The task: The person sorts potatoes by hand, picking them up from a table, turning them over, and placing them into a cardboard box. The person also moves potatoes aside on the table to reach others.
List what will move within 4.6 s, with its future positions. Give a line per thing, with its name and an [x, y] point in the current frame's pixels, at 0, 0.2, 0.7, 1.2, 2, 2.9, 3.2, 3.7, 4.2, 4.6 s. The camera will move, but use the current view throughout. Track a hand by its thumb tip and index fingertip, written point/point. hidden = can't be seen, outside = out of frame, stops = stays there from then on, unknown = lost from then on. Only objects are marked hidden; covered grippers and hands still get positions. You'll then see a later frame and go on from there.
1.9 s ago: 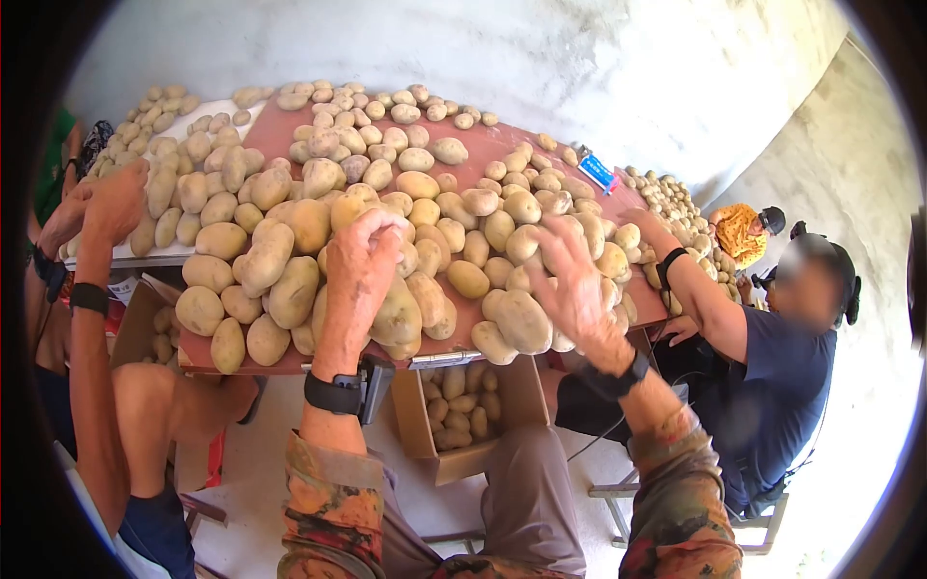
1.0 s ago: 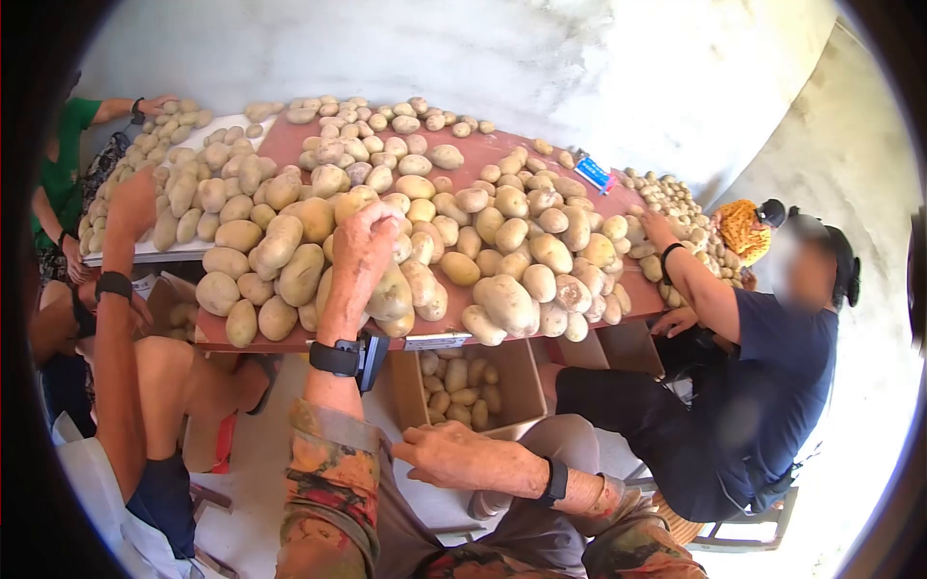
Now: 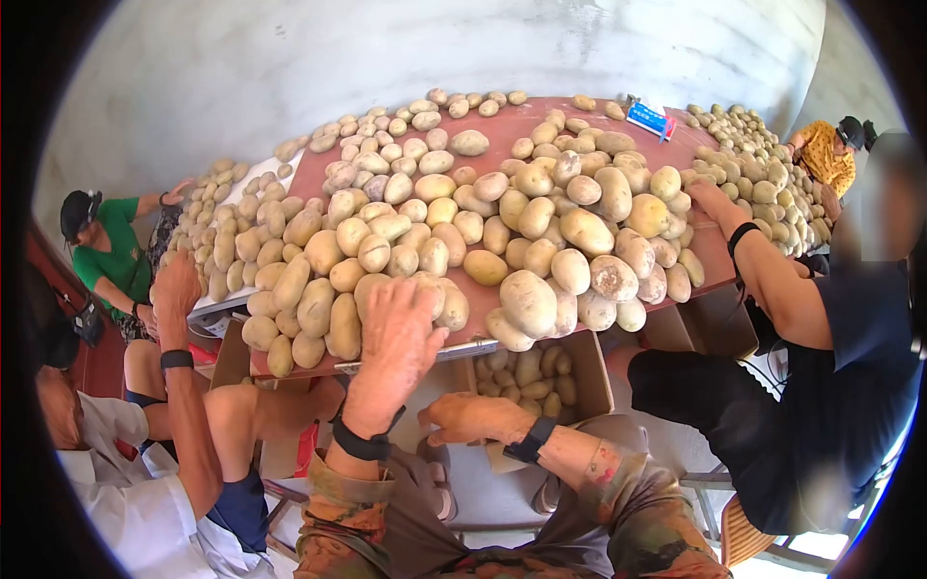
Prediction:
pale oblong potato: [429, 288] [429, 288] [435, 290] [443, 292] [421, 369] [546, 294] [546, 293] [555, 283] [486, 330] [446, 329]
medium oval tan potato: [452, 305] [452, 305] [452, 305] [452, 305] [452, 305] [452, 305] [461, 299] [481, 319] [496, 326] [514, 333]
left hand: [435, 327]/[430, 289] [429, 318]/[438, 284] [433, 304]/[442, 278] [451, 316]/[448, 273] [434, 386]/[400, 363] [465, 324]/[465, 295] [467, 320]/[463, 292] [483, 339]/[478, 297] [499, 375]/[465, 306] [476, 354]/[448, 296]
right hand: [433, 445]/[431, 428] [445, 438]/[442, 423] [458, 424]/[453, 420] [463, 418]/[459, 412] [454, 395]/[444, 372] [576, 301]/[551, 274] [577, 297]/[551, 273] [580, 289]/[558, 263] [500, 336]/[502, 309] [485, 358]/[474, 342]

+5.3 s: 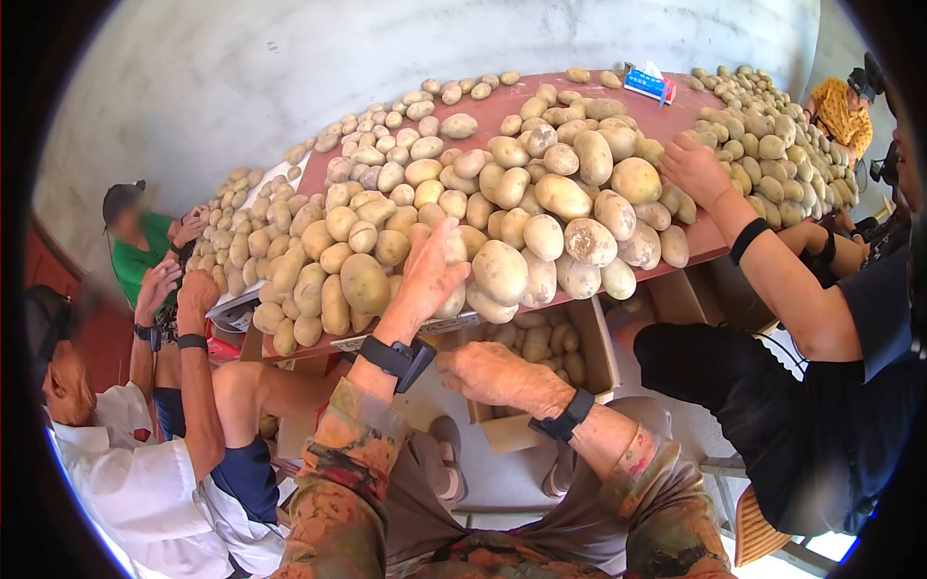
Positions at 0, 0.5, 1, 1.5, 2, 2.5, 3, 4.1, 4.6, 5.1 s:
small round pale potato: [391, 246] [391, 246] [391, 246] [396, 244] hidden hidden hidden [486, 222] stops
left hand: [466, 267]/[452, 220] [465, 280]/[444, 238] [442, 317]/[436, 283] [396, 247]/[398, 225] [422, 252]/[432, 234] [425, 257]/[429, 251] [423, 258]/[431, 242] [477, 234]/[480, 204] [486, 232]/[487, 216] [481, 231]/[486, 206]
right hand: [451, 384]/[451, 371] [459, 389]/[457, 374] [462, 389]/[461, 386] [467, 387]/[461, 387] stops

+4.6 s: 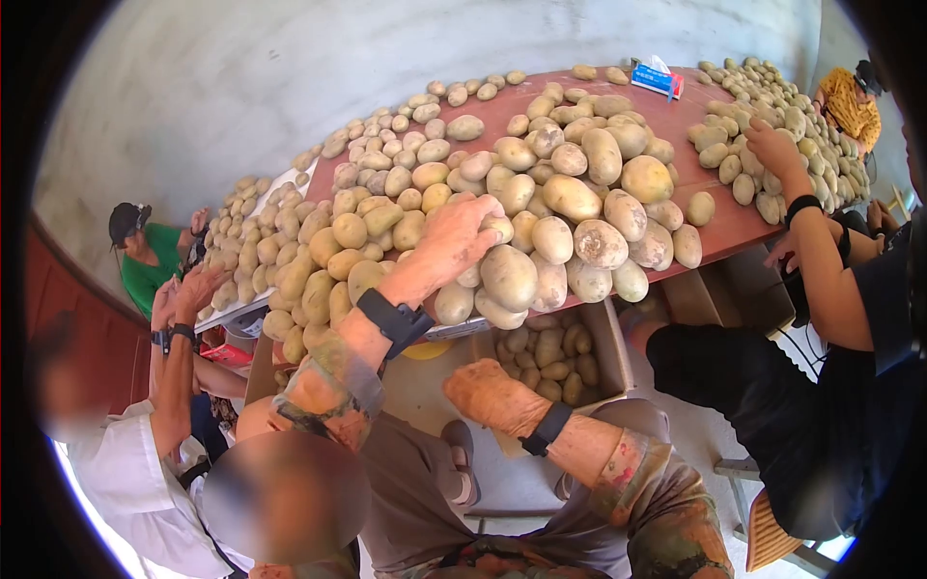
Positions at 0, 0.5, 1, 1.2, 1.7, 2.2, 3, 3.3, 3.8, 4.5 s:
large greenish potato: [366, 282] [366, 282] [366, 282] [366, 282] [366, 282] hidden hidden hidden hidden [345, 271]
left hand: [492, 236]/[493, 219] [487, 235]/[492, 209] [427, 245]/[437, 233] [405, 231]/[416, 220] [351, 248]/[359, 239] [387, 284]/[380, 264] [395, 298]/[380, 261] [395, 295]/[377, 261] [388, 300]/[377, 258] [356, 273]/[341, 250]
right hand: [465, 398]/[463, 398] [468, 398]/[465, 397] [478, 398]/[474, 397] [480, 392]/[476, 391] [453, 406]/[453, 393] [455, 408]/[453, 391] [465, 405]/[466, 398] [472, 401]/[472, 395] [472, 405]/[475, 401] [476, 415]/[474, 407]

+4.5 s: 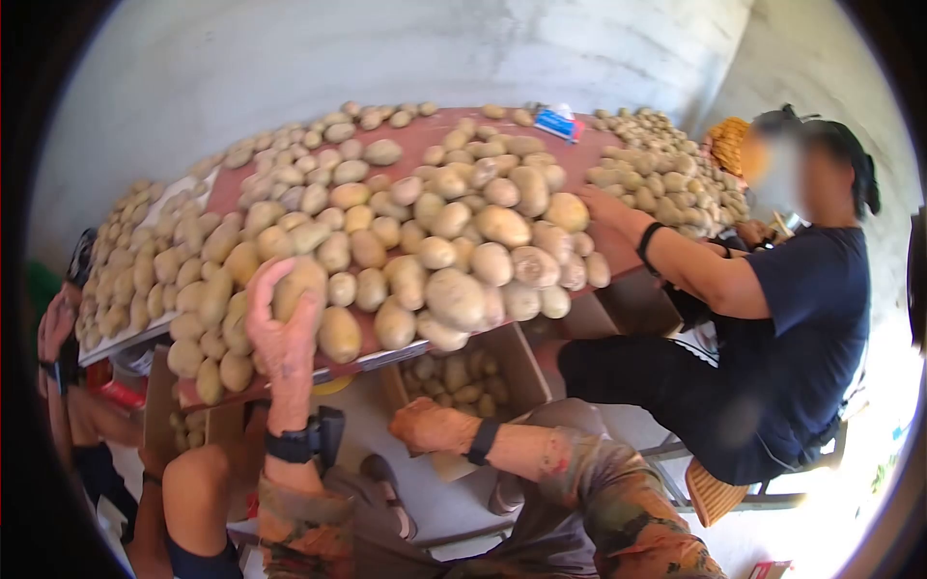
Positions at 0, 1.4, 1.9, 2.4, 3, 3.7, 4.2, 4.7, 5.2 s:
large greenish potato: [298, 289] [257, 278] [263, 278] [266, 279] [262, 280] [294, 284] [294, 287] [272, 287] [283, 289]
left hand: [304, 294]/[288, 265] [221, 280]/[261, 244] [224, 279]/[261, 249] [229, 277]/[261, 248] [228, 276]/[261, 247] [260, 269]/[285, 246] [260, 270]/[283, 248] [241, 271]/[265, 248] [250, 272]/[273, 248]
right hand: [417, 442]/[413, 435] [336, 314]/[336, 286] [335, 299]/[329, 288] [368, 260]/[362, 239] [359, 291]/[354, 283] [357, 303]/[358, 294] [358, 297]/[359, 290] [329, 350]/[326, 323] [339, 356]/[325, 319]

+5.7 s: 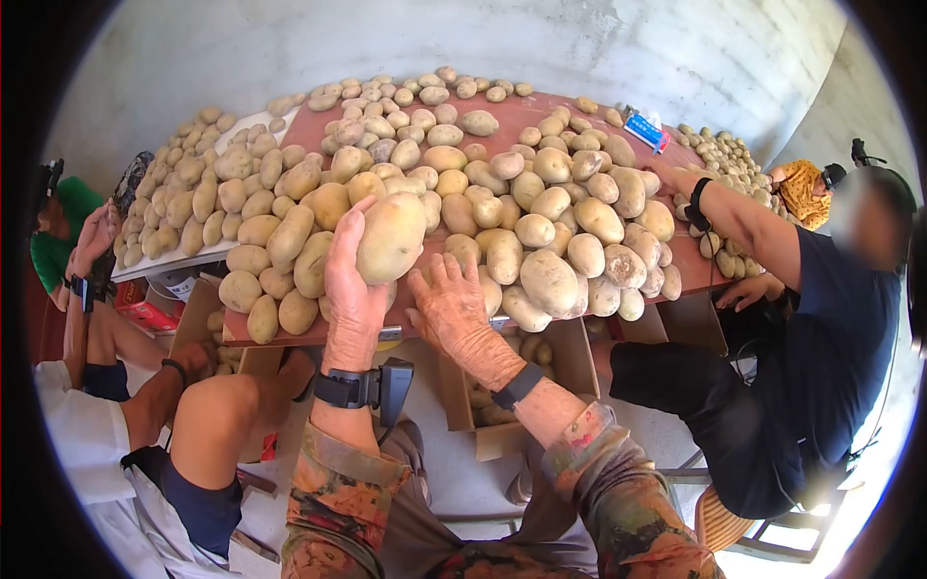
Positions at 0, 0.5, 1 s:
right hand: [415, 314]/[418, 274] [417, 318]/[416, 281] [427, 283]/[438, 255]

